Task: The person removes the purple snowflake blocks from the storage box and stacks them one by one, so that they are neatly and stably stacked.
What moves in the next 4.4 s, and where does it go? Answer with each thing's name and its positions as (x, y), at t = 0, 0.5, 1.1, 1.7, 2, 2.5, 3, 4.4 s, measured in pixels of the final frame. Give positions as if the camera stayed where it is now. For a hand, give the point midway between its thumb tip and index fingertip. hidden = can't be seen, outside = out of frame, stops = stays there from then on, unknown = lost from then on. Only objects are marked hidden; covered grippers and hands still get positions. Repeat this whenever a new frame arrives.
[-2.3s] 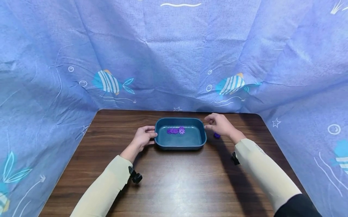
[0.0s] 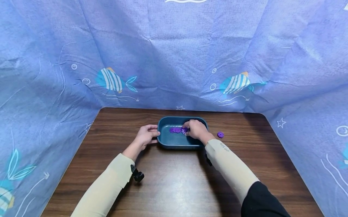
purple snowflake block: (184, 131) (184, 130) (186, 129) (190, 126) (195, 124) (206, 123) (216, 126) (221, 134)
right hand: (184, 132) (184, 133) (186, 130) (190, 127) (195, 125) (207, 124) (217, 127) (223, 135)

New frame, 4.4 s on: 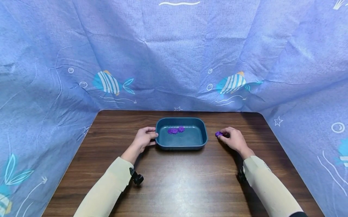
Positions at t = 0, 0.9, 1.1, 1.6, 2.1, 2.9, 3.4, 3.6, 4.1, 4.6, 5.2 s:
right hand: (221, 134) (220, 135) (221, 135) (221, 133) (211, 124) (187, 125) (184, 129) (182, 131) stops

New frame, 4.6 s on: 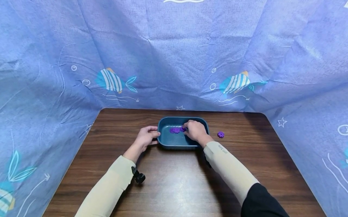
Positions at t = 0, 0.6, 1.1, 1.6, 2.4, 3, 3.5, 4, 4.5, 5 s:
purple snowflake block: (184, 129) (184, 129) (184, 129) (186, 128) (194, 126) (205, 126) (214, 127) (219, 129) (222, 132) (221, 134)
right hand: (183, 131) (183, 131) (184, 130) (186, 129) (194, 127) (205, 126) (214, 127) (219, 129) (223, 132) (224, 135)

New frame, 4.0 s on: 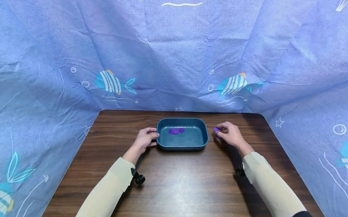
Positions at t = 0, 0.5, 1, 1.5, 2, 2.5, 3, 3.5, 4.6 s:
right hand: (218, 130) (222, 133) (222, 135) (222, 135) (222, 135) (222, 135) (219, 129) (206, 123) (183, 129)

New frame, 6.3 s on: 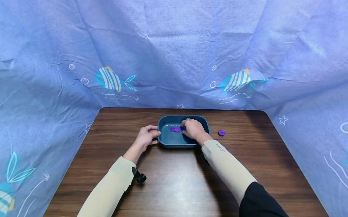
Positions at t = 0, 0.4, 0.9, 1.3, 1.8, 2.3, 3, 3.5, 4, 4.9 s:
purple snowflake block: (183, 128) (182, 129) (183, 129) (183, 128) (186, 126) (192, 122) (204, 121) (214, 124) (222, 127) (222, 132)
right hand: (181, 130) (181, 130) (181, 130) (182, 129) (185, 127) (191, 123) (204, 121) (215, 124) (222, 127) (224, 132)

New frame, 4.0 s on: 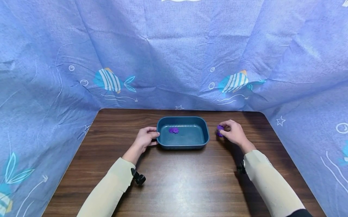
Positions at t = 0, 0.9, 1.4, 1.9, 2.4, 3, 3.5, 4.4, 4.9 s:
right hand: (221, 128) (223, 133) (223, 133) (223, 134) (223, 133) (215, 124) (198, 123) (177, 131) (175, 131)

